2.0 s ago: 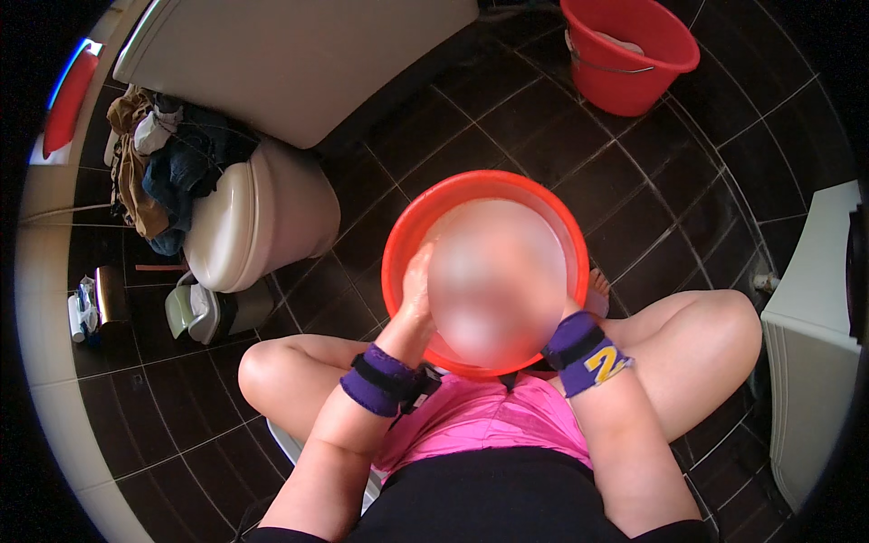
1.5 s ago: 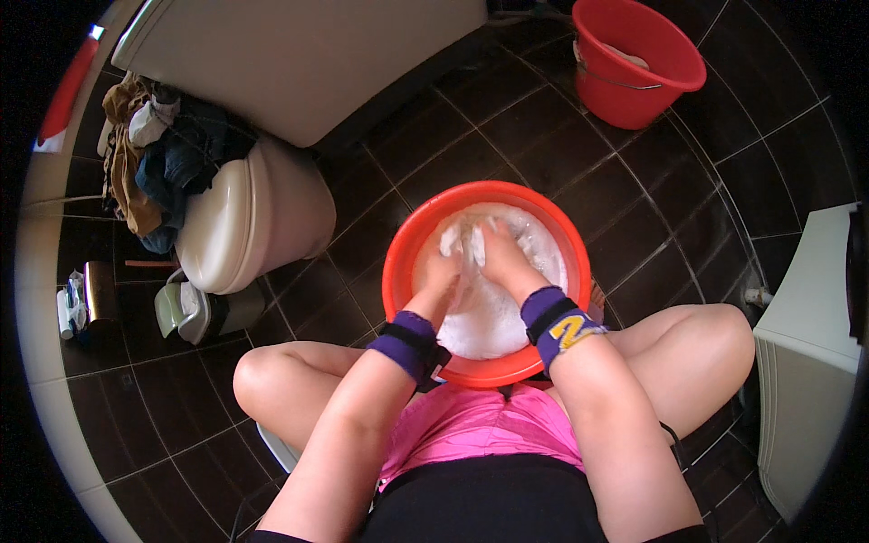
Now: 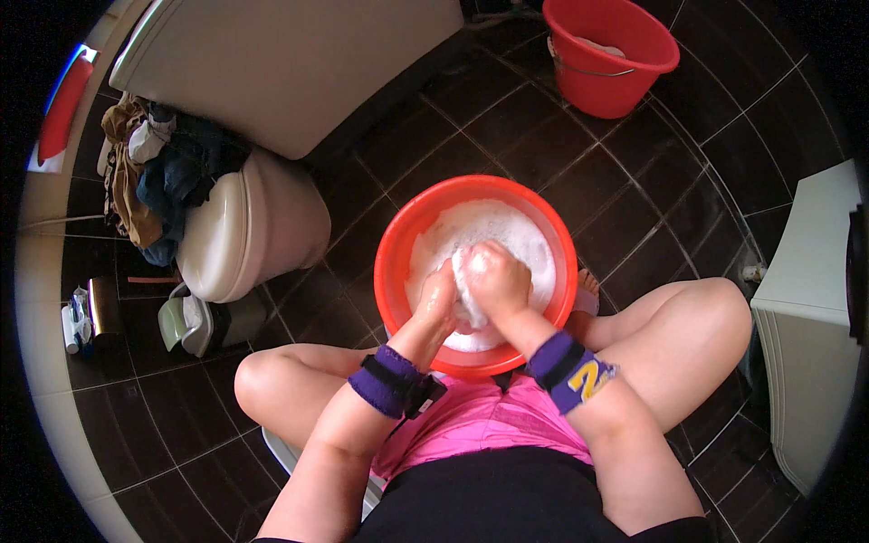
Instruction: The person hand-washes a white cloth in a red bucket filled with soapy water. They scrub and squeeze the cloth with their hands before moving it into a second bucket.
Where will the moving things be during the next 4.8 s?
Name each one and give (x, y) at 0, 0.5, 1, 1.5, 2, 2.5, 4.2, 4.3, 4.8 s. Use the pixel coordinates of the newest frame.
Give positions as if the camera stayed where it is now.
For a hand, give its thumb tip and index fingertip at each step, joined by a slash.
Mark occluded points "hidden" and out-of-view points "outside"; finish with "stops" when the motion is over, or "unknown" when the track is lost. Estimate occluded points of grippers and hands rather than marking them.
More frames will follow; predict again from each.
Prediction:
white cloth: (464, 282) (452, 268) (457, 265) (445, 259) (449, 251) (472, 287) (470, 270) (464, 276) (468, 285)
left hand: (453, 252)/(470, 254) (412, 240)/(417, 244) (429, 290)/(437, 248) (414, 238)/(438, 238) (378, 236)/(399, 241) (454, 249)/(471, 257) (409, 247)/(426, 249) (409, 250)/(427, 252) (446, 251)/(463, 258)
right hand: (466, 255)/(472, 259) (487, 234)/(478, 253) (476, 235)/(475, 248) (462, 267)/(466, 255) (488, 222)/(492, 216) (461, 252)/(473, 258) (402, 300)/(416, 275) (393, 311)/(410, 290) (459, 246)/(461, 247)

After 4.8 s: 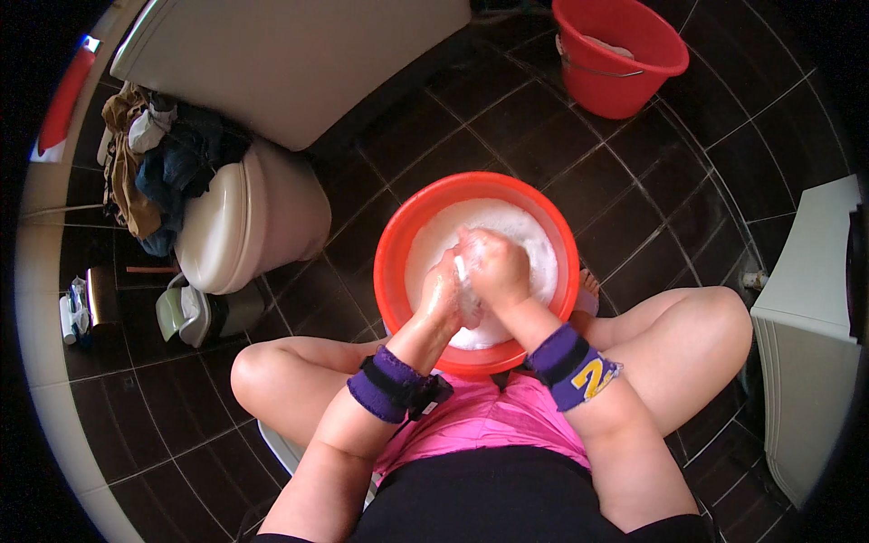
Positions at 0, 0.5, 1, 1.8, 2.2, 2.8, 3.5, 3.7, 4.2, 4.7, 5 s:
white cloth: (466, 282) (461, 264) (422, 262) (448, 274) (421, 238) (462, 249) (479, 266) (464, 267) (469, 281) (468, 271) (480, 271)
left hand: (444, 248)/(461, 255) (457, 265)/(459, 261) (349, 232)/(376, 235) (424, 247)/(444, 253) (357, 168)/(407, 176) (442, 256)/(429, 241) (451, 238)/(443, 255) (445, 231)/(449, 233) (459, 249)/(473, 249) (437, 258)/(428, 253) (452, 265)/(431, 262)
right hand: (457, 244)/(459, 244) (463, 229)/(477, 243) (477, 260)/(473, 240) (437, 247)/(452, 264) (452, 299)/(443, 259) (484, 245)/(482, 216) (468, 256)/(462, 235) (442, 296)/(440, 278) (459, 259)/(466, 255) (475, 260)/(483, 237) (479, 250)/(494, 237)

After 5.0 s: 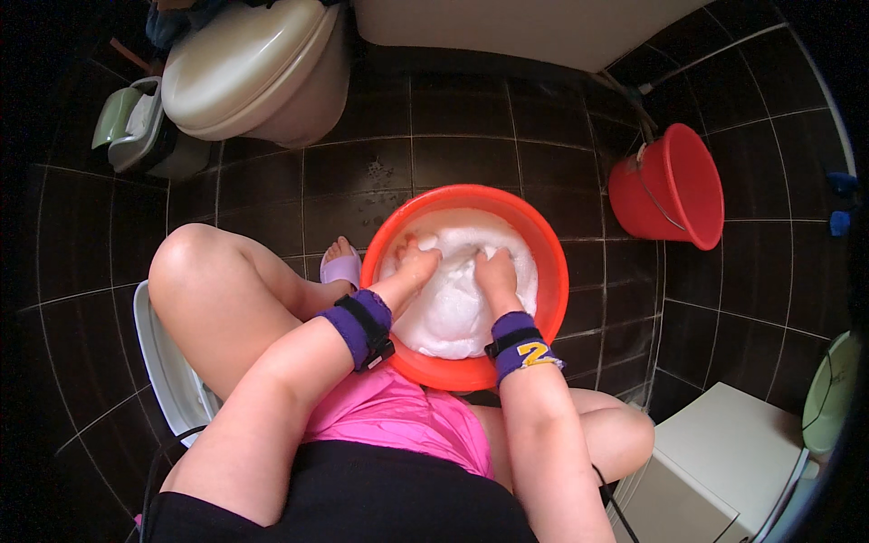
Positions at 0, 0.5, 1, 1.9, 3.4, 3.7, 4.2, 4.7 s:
white cloth: (455, 276) (449, 273) (470, 287) (476, 285) (487, 310) (466, 291) (452, 259) (474, 282)
left hand: (438, 255)/(413, 235) (443, 232)/(429, 236) (462, 247)/(470, 253) (457, 264)/(471, 234) (481, 264)/(486, 287) (435, 226)/(479, 257) (450, 243)/(467, 243) (467, 263)/(483, 265)
right hand: (469, 258)/(485, 254) (450, 272)/(461, 251) (476, 273)/(483, 271) (509, 294)/(511, 264) (506, 270)/(490, 255) (483, 311)/(481, 262) (456, 294)/(464, 278) (485, 266)/(487, 271)

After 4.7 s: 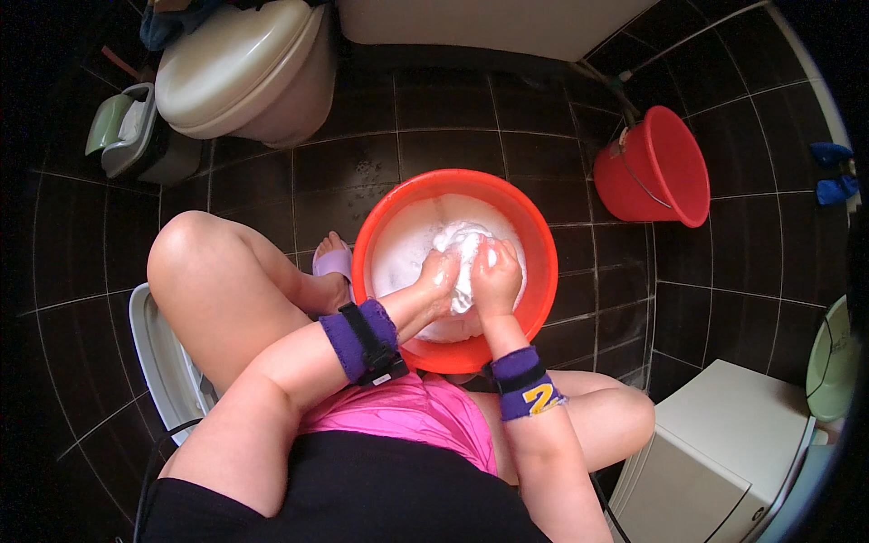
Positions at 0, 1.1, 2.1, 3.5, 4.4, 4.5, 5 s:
white cloth: (464, 265) (484, 269) (467, 252) (452, 275) (442, 303) (466, 296) (434, 296)
left hand: (457, 249)/(472, 250) (447, 288)/(439, 252) (448, 268)/(457, 232) (459, 239)/(471, 262) (452, 261)/(462, 268) (466, 252)/(477, 262) (450, 250)/(464, 255)
right hand: (475, 247)/(476, 252) (546, 254)/(535, 249) (478, 271)/(482, 253) (438, 271)/(451, 281) (454, 258)/(452, 266) (489, 247)/(485, 262) (436, 273)/(447, 278)

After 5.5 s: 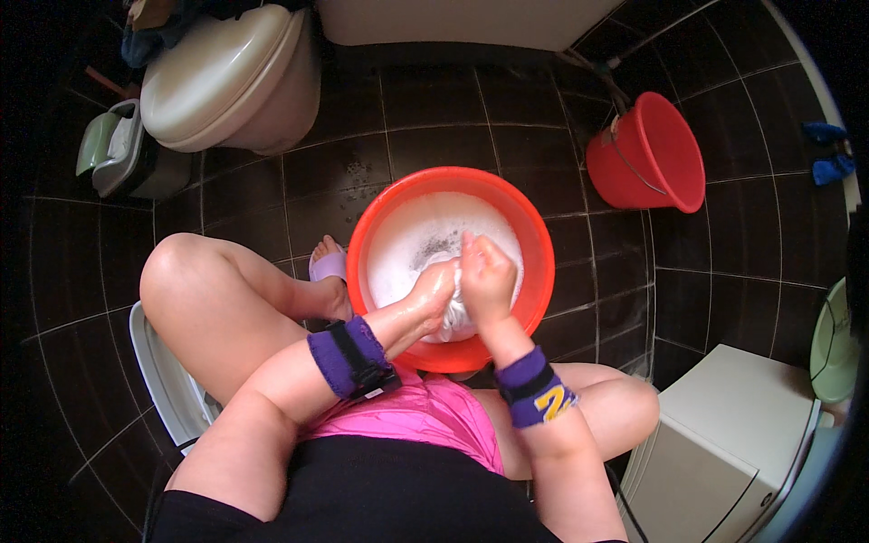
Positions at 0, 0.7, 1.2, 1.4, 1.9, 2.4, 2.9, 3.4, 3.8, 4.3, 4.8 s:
white cloth: (455, 299) (459, 256) (444, 274) (451, 275) (444, 263) (434, 292) (461, 282) (478, 277) (470, 271) (449, 275) (447, 288)
left hand: (462, 256)/(472, 261) (440, 226)/(427, 218) (426, 244)/(422, 242) (428, 256)/(419, 249) (439, 218)/(438, 225) (453, 243)/(464, 259) (449, 230)/(463, 250) (446, 258)/(432, 253) (443, 247)/(430, 250) (447, 238)/(461, 256) (453, 244)/(462, 256)
right hand: (457, 241)/(460, 259) (487, 226)/(497, 216) (461, 240)/(469, 229) (466, 245)/(472, 236) (452, 234)/(459, 235) (446, 257)/(446, 263) (496, 238)/(495, 258) (529, 240)/(527, 247) (503, 264)/(501, 256) (441, 267)/(452, 271) (441, 260)/(444, 269)

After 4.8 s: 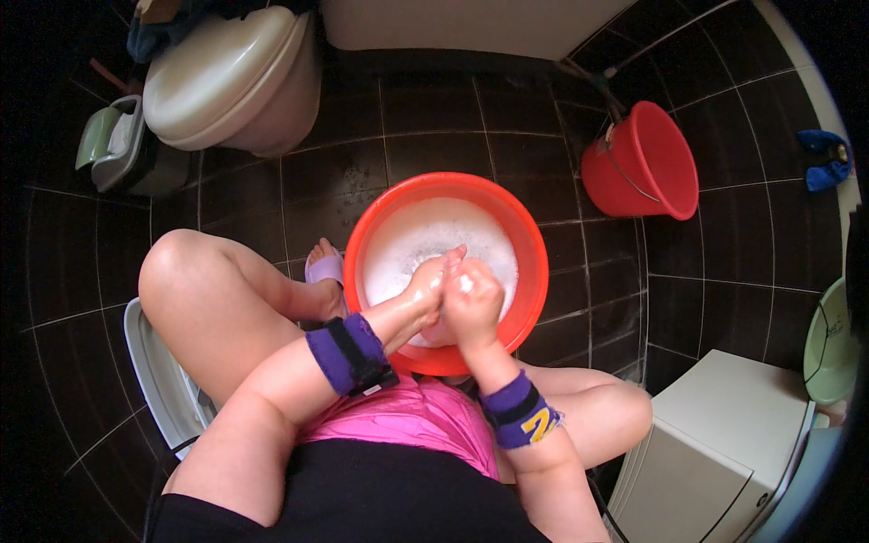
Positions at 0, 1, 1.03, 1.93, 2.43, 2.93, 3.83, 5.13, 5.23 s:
white cloth: (451, 292) (433, 245) (438, 245) (452, 284) (440, 260) (440, 270) (440, 300) (438, 270) (423, 264)
left hand: (457, 250)/(466, 261) (411, 194)/(425, 195) (404, 192)/(420, 194) (448, 254)/(462, 259) (427, 230)/(421, 223) (417, 245)/(406, 223) (450, 245)/(460, 254) (419, 250)/(417, 245) (418, 226)/(417, 232)
right hand: (447, 264)/(449, 273) (470, 275)/(469, 260) (478, 273)/(472, 258) (469, 235)/(475, 252) (444, 255)/(461, 231) (454, 251)/(455, 239) (450, 256)/(454, 264) (466, 246)/(474, 245) (438, 240)/(447, 239)

